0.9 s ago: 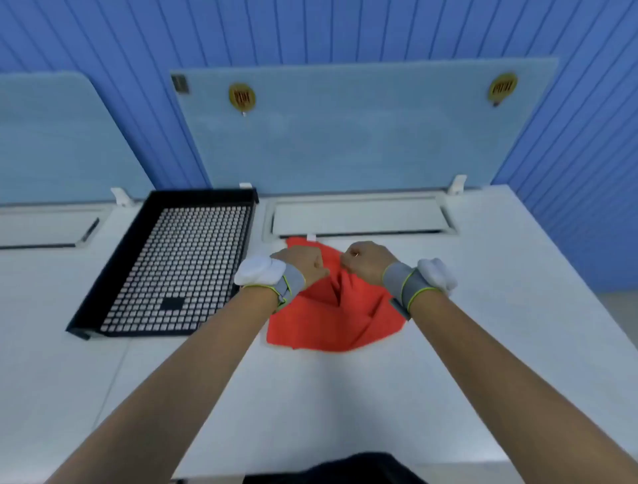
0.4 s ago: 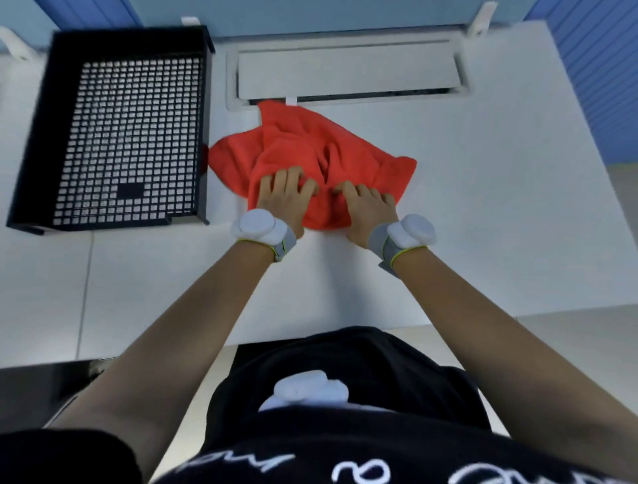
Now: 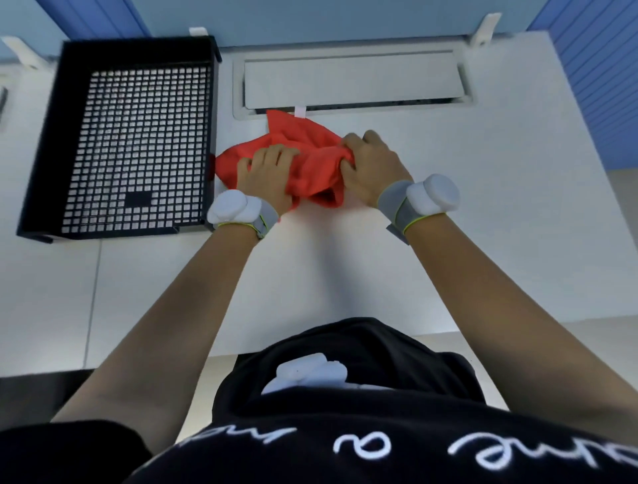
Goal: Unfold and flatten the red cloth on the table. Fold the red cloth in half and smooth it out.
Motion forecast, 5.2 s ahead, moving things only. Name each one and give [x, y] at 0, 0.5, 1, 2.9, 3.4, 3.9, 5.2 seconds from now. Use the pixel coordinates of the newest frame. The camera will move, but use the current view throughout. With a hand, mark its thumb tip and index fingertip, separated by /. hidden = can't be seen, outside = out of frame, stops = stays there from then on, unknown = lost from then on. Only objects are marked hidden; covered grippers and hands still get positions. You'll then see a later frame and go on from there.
red cloth: [299, 162] outside [337, 102] [303, 165] [340, 213] [344, 200] [350, 206]
left hand: [280, 185]/[288, 150] outside [258, 105]/[252, 87] unknown
right hand: [344, 153]/[343, 139] outside [407, 127]/[397, 121] [385, 206]/[369, 200] [412, 226]/[409, 221] [431, 173]/[430, 168] [404, 204]/[440, 191]

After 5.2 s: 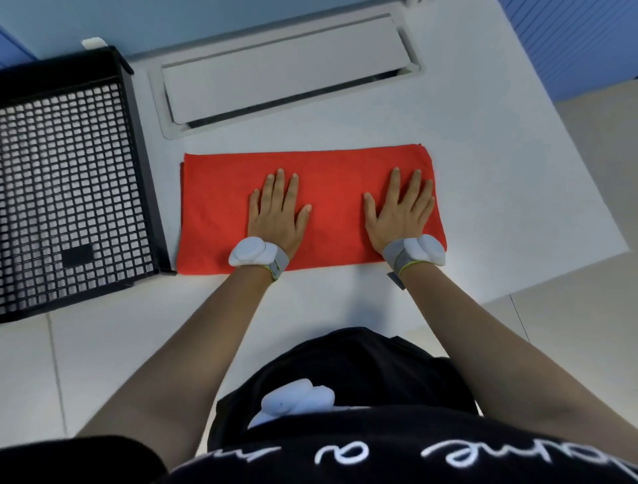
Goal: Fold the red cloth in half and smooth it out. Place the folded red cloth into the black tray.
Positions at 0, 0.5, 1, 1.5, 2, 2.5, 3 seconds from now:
red cloth: [314, 208] [291, 205] [266, 205] [255, 209] [252, 187] [141, 187] [90, 219]
left hand: [303, 207]/[289, 178] [286, 183]/[286, 174] [200, 187]/[204, 185] [183, 214]/[169, 203] [175, 177]/[164, 190] [14, 207]/[8, 210] outside
right hand: [369, 195]/[404, 173] [339, 184]/[368, 140] [225, 211]/[232, 169] [283, 195]/[309, 166] [283, 163]/[294, 168] [176, 140]/[182, 154] [89, 186]/[101, 172]

